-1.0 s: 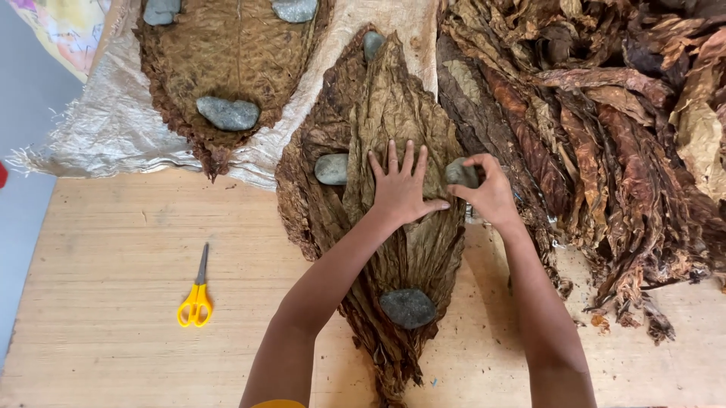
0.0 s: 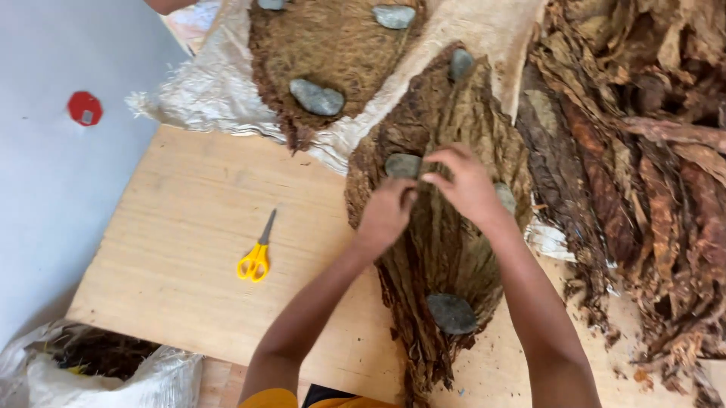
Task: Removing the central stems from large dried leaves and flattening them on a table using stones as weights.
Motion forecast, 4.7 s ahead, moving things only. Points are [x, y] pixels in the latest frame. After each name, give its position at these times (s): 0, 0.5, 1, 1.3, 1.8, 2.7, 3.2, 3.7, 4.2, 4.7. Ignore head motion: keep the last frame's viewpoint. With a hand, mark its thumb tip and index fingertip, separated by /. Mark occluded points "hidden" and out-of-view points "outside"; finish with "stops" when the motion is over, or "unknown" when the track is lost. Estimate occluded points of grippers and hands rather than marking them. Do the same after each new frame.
flat oval light gray stone: [403, 167] [406, 150] [470, 160] [452, 173] [395, 190] [414, 172] stops
smooth dark gray-green stone: [461, 63] [461, 63] [461, 63] [461, 63] [461, 63] [461, 63] [461, 63] [461, 63] [472, 56] [451, 114]
large olive-brown dried leaf: [459, 215] [454, 214] [456, 211] [445, 210] [451, 206] [449, 198] [452, 198] stops
left hand: [413, 193]/[415, 184] [420, 195]/[401, 191] [427, 177]/[414, 172] [393, 177]/[384, 170] [385, 172]/[381, 167] [411, 108]/[397, 112] [431, 105]/[420, 99] [470, 136]/[449, 107] [470, 137]/[452, 108] [469, 140]/[455, 105]
right hand: [427, 178]/[432, 159] [402, 163]/[408, 127] [481, 158]/[477, 136] [450, 175]/[458, 149] [396, 207]/[391, 174] [476, 111]/[493, 124] [482, 90]/[496, 99] [494, 59]/[489, 53] [463, 71]/[480, 50] [455, 131]/[461, 109]

